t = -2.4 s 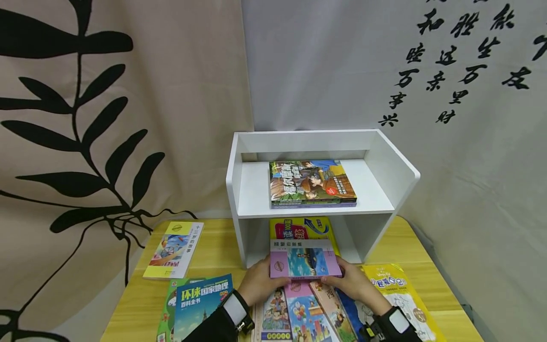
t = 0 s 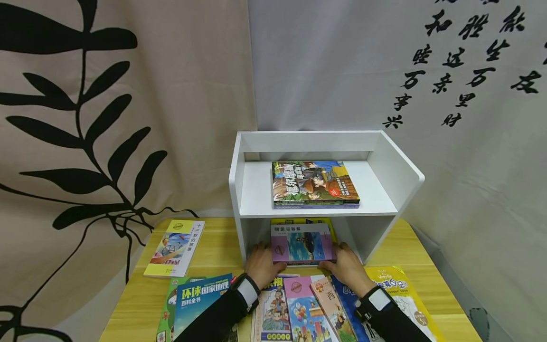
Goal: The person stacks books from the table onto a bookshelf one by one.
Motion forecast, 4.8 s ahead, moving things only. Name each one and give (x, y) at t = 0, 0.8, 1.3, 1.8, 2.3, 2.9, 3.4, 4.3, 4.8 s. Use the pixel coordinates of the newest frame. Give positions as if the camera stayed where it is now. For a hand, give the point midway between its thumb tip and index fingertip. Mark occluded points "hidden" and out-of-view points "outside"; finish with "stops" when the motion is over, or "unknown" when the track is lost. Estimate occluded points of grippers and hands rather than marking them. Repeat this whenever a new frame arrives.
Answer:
blue book with Big Ben cover: (202, 307) (202, 307) (202, 307) (202, 307) (202, 307) (207, 315) (205, 317) (206, 312) (221, 300)
left hand: (281, 261) (280, 260) (267, 277) (214, 275) (203, 289) (205, 291) (205, 291) (207, 283) (211, 261)
right hand: (328, 256) (332, 255) (331, 264) (327, 270) (321, 278) (319, 283) stops

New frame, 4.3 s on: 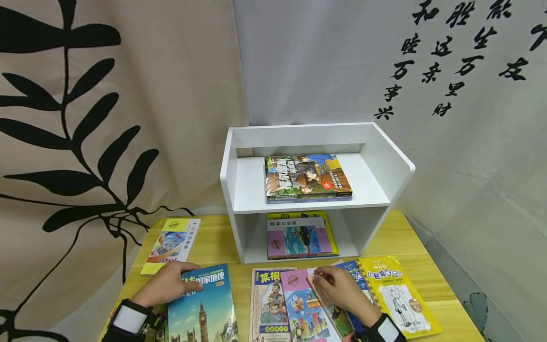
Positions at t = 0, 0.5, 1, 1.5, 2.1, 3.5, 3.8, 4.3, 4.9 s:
blue book with Big Ben cover: (202, 308) (213, 296) (252, 273) (273, 275) (285, 274) (296, 245) (301, 235) (306, 224) (315, 194)
left hand: (204, 280) (206, 259) (226, 248) (243, 253) (252, 255) (258, 244) (260, 243) (266, 231) (277, 200)
right hand: (315, 276) (311, 275) (300, 272) (313, 269) (329, 263) (339, 262) (348, 253) (352, 237) (359, 204)

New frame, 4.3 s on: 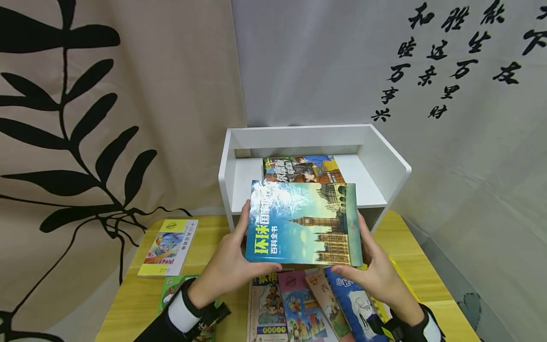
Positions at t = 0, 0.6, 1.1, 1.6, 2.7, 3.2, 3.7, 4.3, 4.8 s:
blue book with Big Ben cover: (303, 223) (313, 192) (312, 195) (312, 191) (309, 177) (309, 174) stops
left hand: (264, 231) (275, 200) (281, 200) (285, 202) (283, 194) (282, 187) (282, 186) (275, 190) (264, 217)
right hand: (349, 238) (357, 204) (354, 203) (352, 201) (347, 191) (345, 187) (345, 184) (349, 185) (355, 216)

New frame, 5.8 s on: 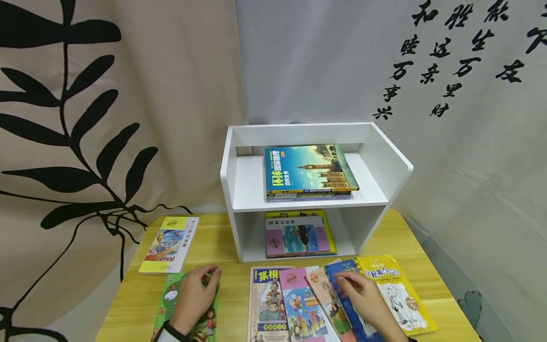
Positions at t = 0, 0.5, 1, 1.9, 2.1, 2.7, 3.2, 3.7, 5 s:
yellow and white book with a colorful picture: (170, 244) (170, 244) (172, 242) (174, 231) (172, 224) (176, 224) (261, 250) (285, 259) (292, 273)
left hand: (221, 267) (173, 245) (165, 244) (160, 230) (160, 224) (167, 225) (249, 248) (277, 256) (264, 252)
right hand: (338, 278) (333, 280) (332, 280) (330, 282) (330, 282) (318, 274) (294, 266) (299, 271) (318, 265)

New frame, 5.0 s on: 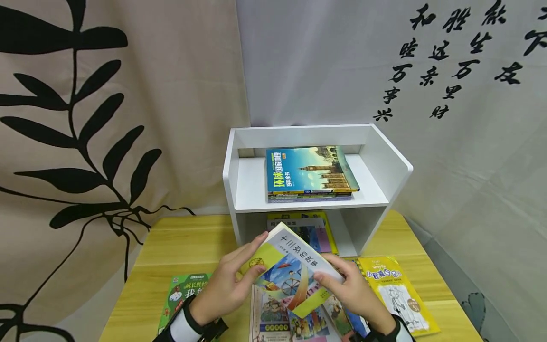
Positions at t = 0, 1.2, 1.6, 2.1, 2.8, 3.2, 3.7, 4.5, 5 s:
yellow and white book with a colorful picture: (291, 270) (300, 254) (301, 259) (303, 258) (303, 257) (302, 252) (301, 245) (300, 238) (299, 236)
left hand: (266, 251) (269, 258) (274, 261) (283, 263) (282, 266) (281, 263) (283, 259) (280, 254) (280, 253)
right hand: (319, 265) (336, 263) (331, 263) (330, 260) (327, 263) (328, 261) (325, 256) (323, 252) (323, 250)

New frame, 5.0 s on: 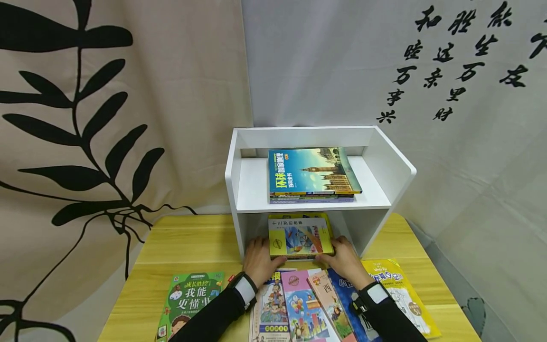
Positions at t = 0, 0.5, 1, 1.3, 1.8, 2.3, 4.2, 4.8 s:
yellow Diary of a Wimpy Kid book: (399, 297) (399, 297) (399, 297) (399, 297) (399, 297) (397, 301) (321, 279) (301, 242)
left hand: (281, 253) (280, 253) (278, 252) (276, 260) (267, 277) (262, 281) (310, 259) (266, 227)
right hand: (324, 251) (324, 250) (328, 253) (338, 257) (392, 270) (395, 283) (327, 259) (354, 241)

